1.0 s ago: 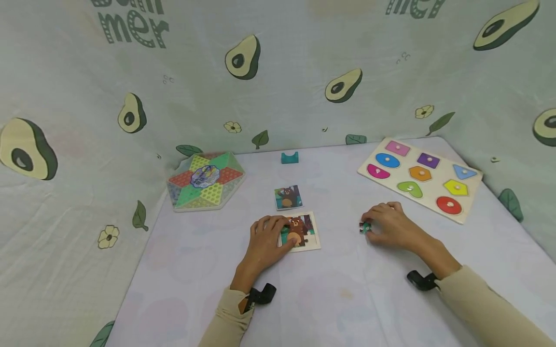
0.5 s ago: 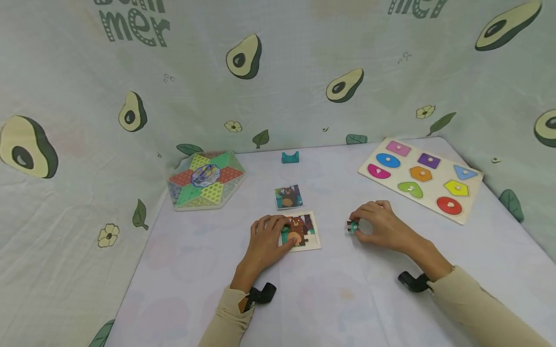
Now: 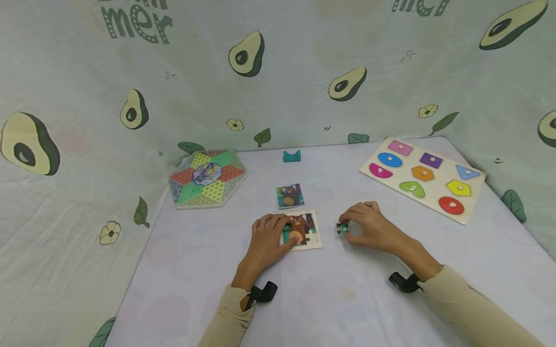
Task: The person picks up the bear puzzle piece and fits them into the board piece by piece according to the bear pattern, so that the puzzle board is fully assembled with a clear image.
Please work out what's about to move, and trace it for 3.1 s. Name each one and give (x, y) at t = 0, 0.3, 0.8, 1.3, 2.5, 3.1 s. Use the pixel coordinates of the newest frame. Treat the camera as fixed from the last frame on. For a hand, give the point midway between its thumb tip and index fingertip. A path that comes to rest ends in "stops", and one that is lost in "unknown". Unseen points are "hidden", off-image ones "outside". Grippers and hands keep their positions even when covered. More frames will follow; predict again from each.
small teal and brown jigsaw piece: (341, 228) (336, 229) (327, 233) (319, 235) (311, 236) (309, 238)
right hand: (347, 232) (339, 233) (330, 236) (321, 238) (314, 238) (316, 245)

